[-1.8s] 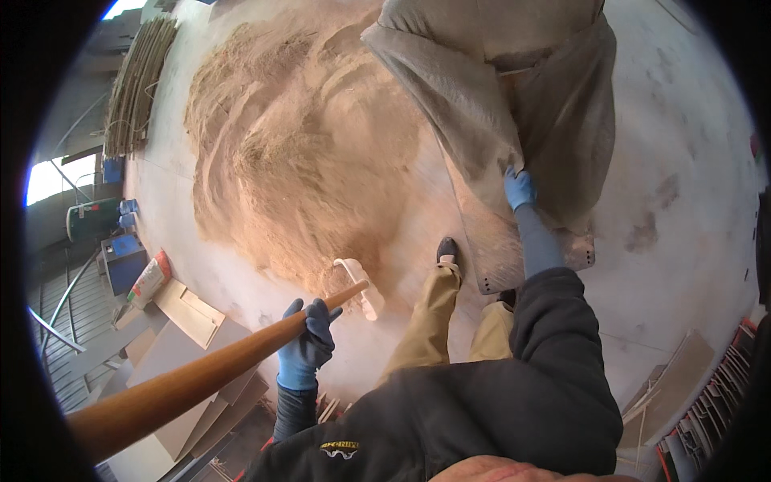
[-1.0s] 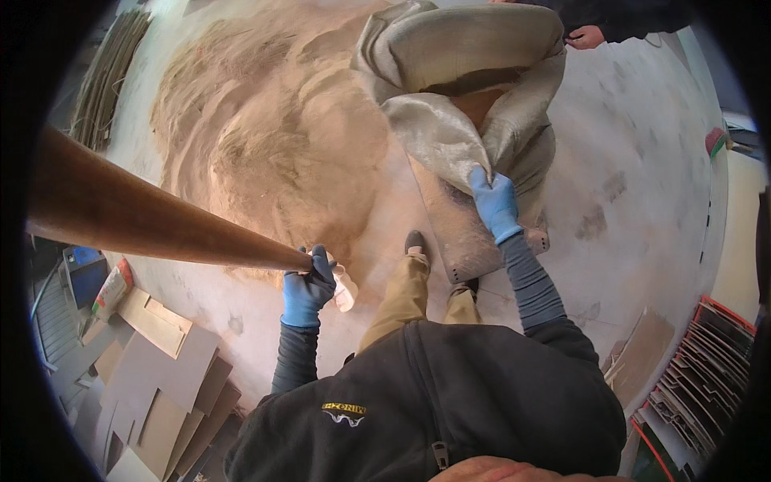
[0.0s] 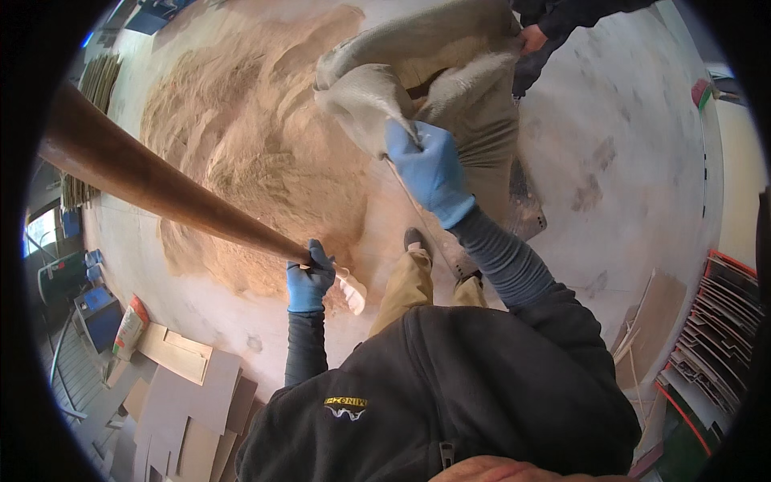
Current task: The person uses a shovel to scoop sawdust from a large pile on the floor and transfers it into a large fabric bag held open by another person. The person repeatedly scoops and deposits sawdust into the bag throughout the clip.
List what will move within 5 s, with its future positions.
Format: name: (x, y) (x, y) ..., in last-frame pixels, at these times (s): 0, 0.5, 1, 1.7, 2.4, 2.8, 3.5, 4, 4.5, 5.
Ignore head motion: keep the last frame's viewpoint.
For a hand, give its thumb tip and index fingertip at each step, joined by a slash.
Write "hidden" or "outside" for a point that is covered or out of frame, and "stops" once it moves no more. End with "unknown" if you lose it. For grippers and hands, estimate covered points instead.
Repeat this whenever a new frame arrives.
white shovel with wooden handle: (287, 248) (290, 239) (297, 235) (339, 256) (427, 414) (438, 424) (494, 419) (500, 423) (446, 375) (402, 349)
large grey-beige fabric bag: (431, 96) (428, 109) (430, 113) (454, 149) stops
left hand: (299, 249)/(323, 249) (305, 243)/(328, 244) (311, 245)/(322, 237) (343, 266)/(350, 260) (421, 339)/(429, 342) (435, 359)/(441, 355) (477, 368)/(478, 367) (516, 383)/(517, 379) (455, 350)/(456, 350) (403, 335)/(402, 335)
right hand: (392, 131)/(399, 155) (451, 191)/(462, 197) (465, 228)/(478, 227) (509, 285)/(510, 263) outside outside (617, 464)/(618, 453) outside (538, 457)/(547, 451) (476, 422)/(486, 414)

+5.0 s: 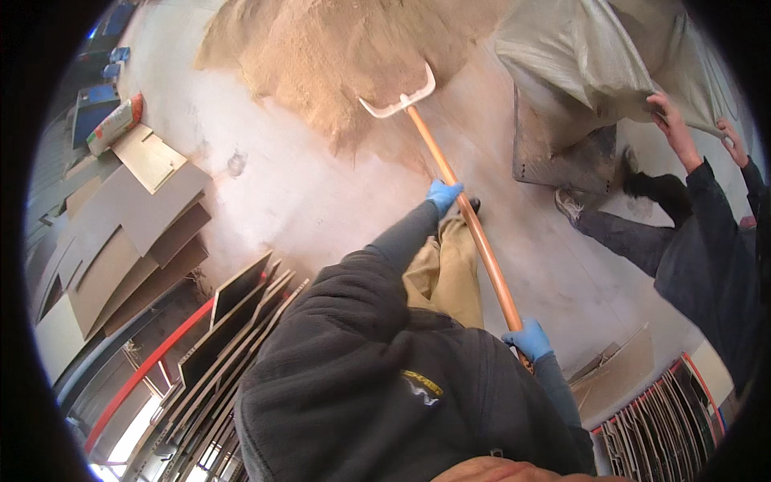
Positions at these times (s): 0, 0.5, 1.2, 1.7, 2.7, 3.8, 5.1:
white shovel with wooden handle: (458, 193) (466, 158) (444, 114) (446, 121) (438, 138) (435, 134) (416, 136)
left hand: (460, 184)/(453, 188) (336, 142)/(337, 149) (322, 103)/(323, 109) (360, 115)/(358, 121) (413, 88)/(414, 91) (417, 72)/(417, 73) (426, 58)/(425, 59)
right hand: (508, 341)/(519, 337) (572, 250)/(575, 243) (645, 113)/(648, 106) (500, 216)/(510, 213) (456, 173)/(463, 173) (448, 185)/(457, 185) (415, 234)/(431, 233)

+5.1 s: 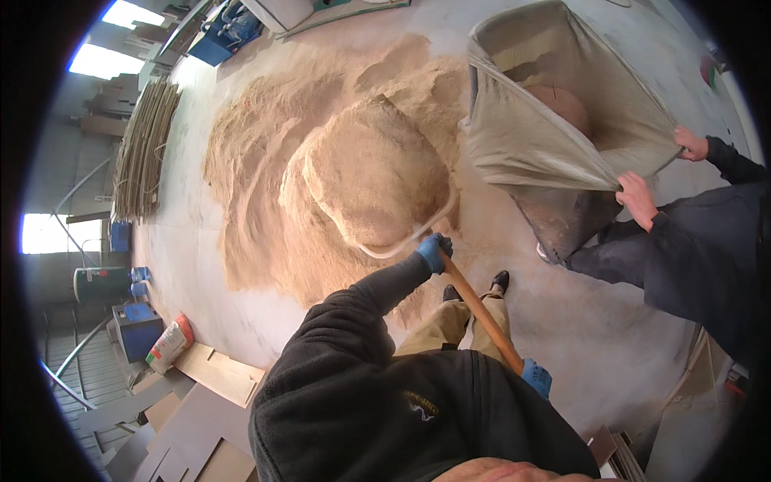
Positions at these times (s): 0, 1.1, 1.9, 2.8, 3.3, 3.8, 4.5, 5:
white shovel with wooden handle: (477, 308) (602, 265) (614, 255) (611, 249) (608, 295) (608, 357) (612, 378) (636, 381)
left hand: (443, 236)/(443, 238) (578, 186)/(579, 190) (578, 204)/(583, 202) (594, 156)/(593, 155) (603, 209)/(603, 212) (562, 306)/(564, 308) (567, 347)/(570, 348) (610, 361)/(610, 360)
right hand: (516, 376)/(526, 367) (623, 368)/(627, 363) (641, 375)/(641, 370) (622, 316)/(612, 313) (608, 358)/(607, 351) (661, 401)/(663, 397) (671, 394)/(672, 393) (719, 411)/(723, 404)

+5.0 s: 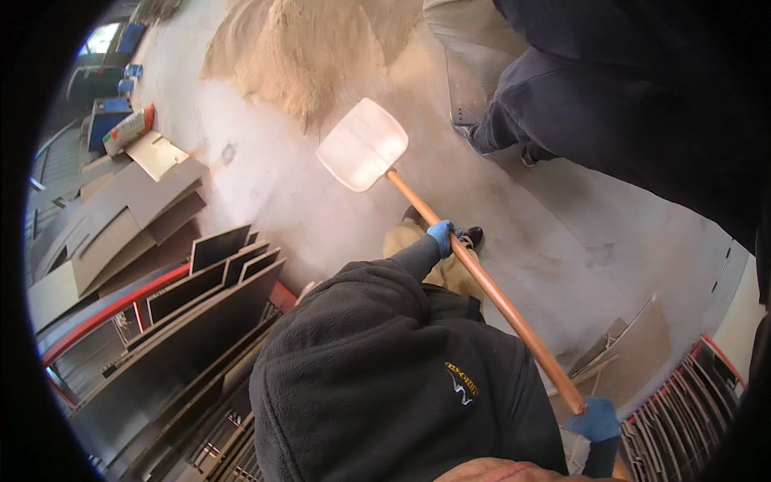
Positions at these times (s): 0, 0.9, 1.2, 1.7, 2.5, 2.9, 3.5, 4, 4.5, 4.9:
white shovel with wooden handle: (464, 253) (400, 213) (409, 187) (413, 169) (381, 70) (384, 77) (385, 89) (375, 78) (356, 48) (358, 25)
left hand: (452, 226)/(454, 227) (430, 223)/(430, 226) (425, 185)/(425, 187) (445, 194)/(440, 198) (376, 58)/(377, 67) (376, 49)/(379, 55) (377, 57)/(376, 59) (372, 44)/(372, 47) (367, 7)/(366, 10) outside
right hand: (571, 420)/(582, 414) outside outside outside (406, 150)/(417, 148) (411, 149)/(420, 148) (413, 166)/(420, 164) (404, 180)/(411, 178) (350, 199)/(360, 196) (315, 206)/(326, 206)

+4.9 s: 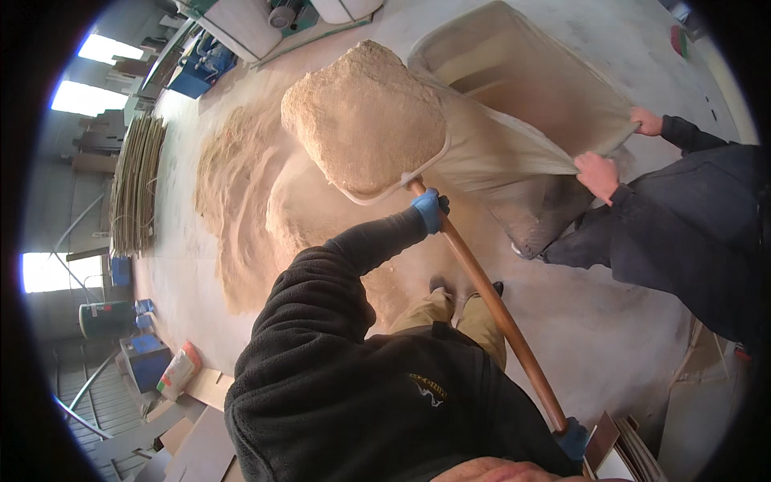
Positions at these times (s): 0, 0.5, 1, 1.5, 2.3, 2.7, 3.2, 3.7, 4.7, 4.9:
white shovel with wooden handle: (481, 277) (570, 261) (567, 264) (563, 261) (630, 307) (644, 325) (681, 301) (694, 269) (692, 239) (692, 239)
left hand: (436, 193)/(436, 199) (525, 164)/(525, 166) (516, 194)/(519, 195) (512, 203)/(516, 197) (553, 165)/(559, 166) (547, 267)/(553, 272) (602, 305)/(604, 307) (641, 288)/(641, 289) (658, 262)/(656, 262) (661, 268)/(660, 267)
right hand: (558, 433)/(565, 428) (610, 453)/(616, 444) (620, 412)/(623, 408) (620, 306)/(615, 307) (652, 388)/(658, 384) (701, 344)/(702, 344) (731, 285)/(731, 287) (732, 241)/(732, 241) (720, 199)/(721, 199) (717, 195)/(718, 195)

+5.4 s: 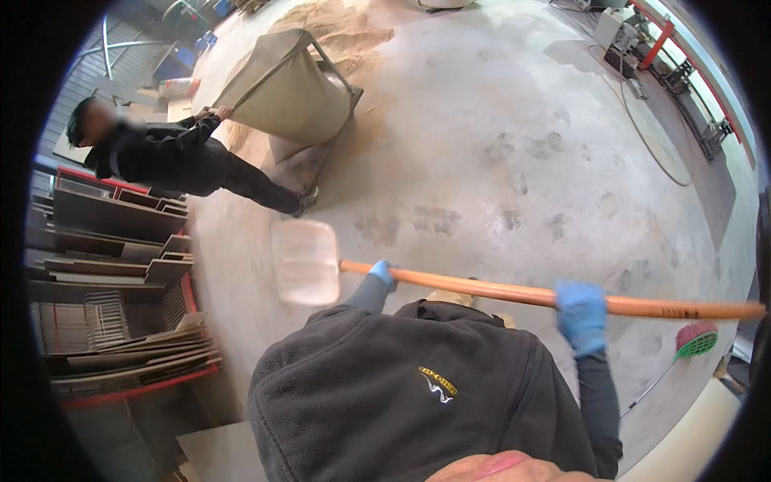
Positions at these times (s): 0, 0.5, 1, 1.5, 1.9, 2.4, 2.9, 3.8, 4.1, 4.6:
white shovel with wooden handle: (422, 278) (528, 206) (541, 141) (523, 75) (527, 41) (523, 20) (500, 6) outside outside outside
left hand: (389, 262)/(395, 263) (496, 196)/(500, 198) (514, 155)/(520, 156) (519, 90)/(523, 93) (528, 60)/(532, 62) (525, 43)/(528, 45) (516, 25)/(520, 27) outside outside outside
right hand: (572, 299)/(572, 300) (711, 285)/(715, 279) (671, 140)/(669, 129) (619, 65)/(613, 53) (586, 19)/(582, 11) outside outside outside outside outside

